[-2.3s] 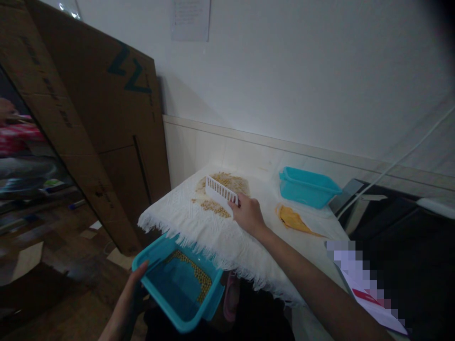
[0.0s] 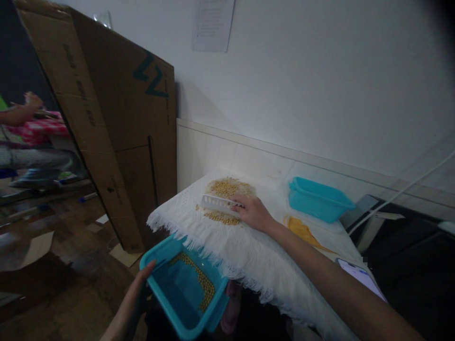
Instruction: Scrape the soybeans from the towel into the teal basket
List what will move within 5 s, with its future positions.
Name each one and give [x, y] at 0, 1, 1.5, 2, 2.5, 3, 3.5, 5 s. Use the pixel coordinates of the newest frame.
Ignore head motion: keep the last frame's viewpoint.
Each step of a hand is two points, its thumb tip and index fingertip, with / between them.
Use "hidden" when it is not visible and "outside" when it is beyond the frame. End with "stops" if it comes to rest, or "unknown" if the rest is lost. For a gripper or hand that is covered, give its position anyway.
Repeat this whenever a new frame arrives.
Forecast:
white slotted plastic scraper: [220, 206] [225, 201] [256, 204] [273, 229] [274, 231] [269, 229] [260, 228] [195, 269]
right hand: [232, 207]/[226, 204] [231, 199]/[230, 194] [268, 205]/[265, 200] [290, 234]/[284, 228] [292, 236]/[285, 232] [284, 235]/[278, 231] [276, 234]/[270, 229] [227, 294]/[209, 279]

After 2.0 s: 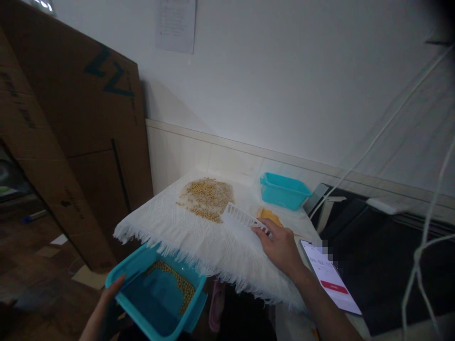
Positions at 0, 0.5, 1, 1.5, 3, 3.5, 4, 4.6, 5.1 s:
white slotted plastic scraper: [244, 224] [245, 226] [240, 224] [232, 225] [163, 276] [241, 222] [237, 228] [231, 229] [219, 223]
right hand: [258, 226]/[254, 222] [259, 227]/[255, 225] [253, 228]/[248, 225] [246, 228]/[241, 224] [196, 294]/[179, 283] [255, 222]/[251, 220] [252, 229]/[248, 227] [245, 230]/[241, 228] [232, 226]/[227, 223]

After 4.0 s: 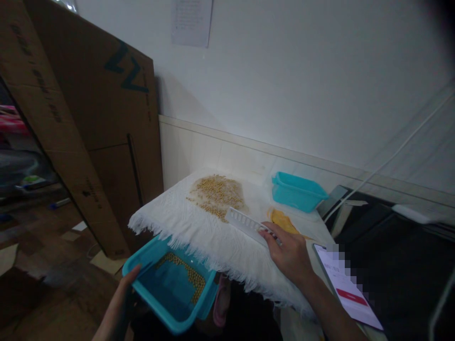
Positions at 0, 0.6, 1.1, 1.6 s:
white slotted plastic scraper: [249, 226] [242, 227] [230, 221] [218, 228]
right hand: [265, 229]/[260, 226] [258, 229]/[253, 226] [244, 224]/[238, 221] [233, 239]/[226, 233]

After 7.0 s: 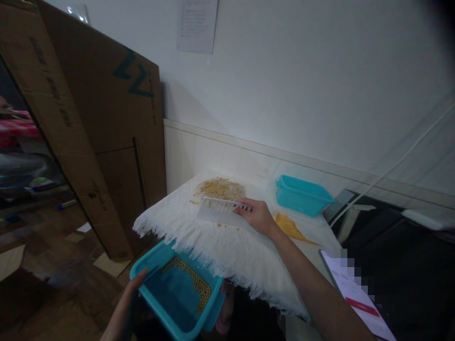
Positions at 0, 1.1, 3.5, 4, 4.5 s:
white slotted plastic scraper: [222, 211] [258, 233] [200, 238] [246, 212] [247, 216]
right hand: [234, 209]/[232, 205] [276, 241]/[269, 235] [218, 242]/[211, 240] [258, 212]/[254, 210] [261, 217]/[257, 214]

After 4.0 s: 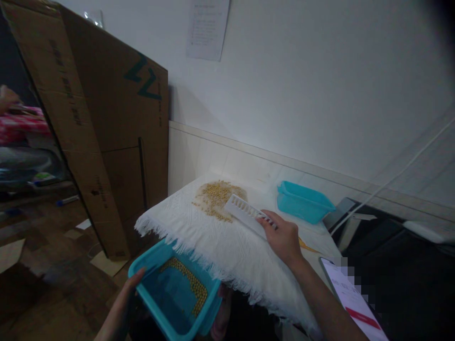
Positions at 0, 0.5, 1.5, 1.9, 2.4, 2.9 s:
white slotted plastic scraper: [248, 216] [249, 220] [244, 224] [243, 226] [239, 228] [240, 231]
right hand: [260, 216]/[256, 214] [263, 222]/[259, 218] [257, 225]/[254, 221] [258, 226]/[254, 222] [253, 228]/[249, 224] [253, 234]/[248, 230]

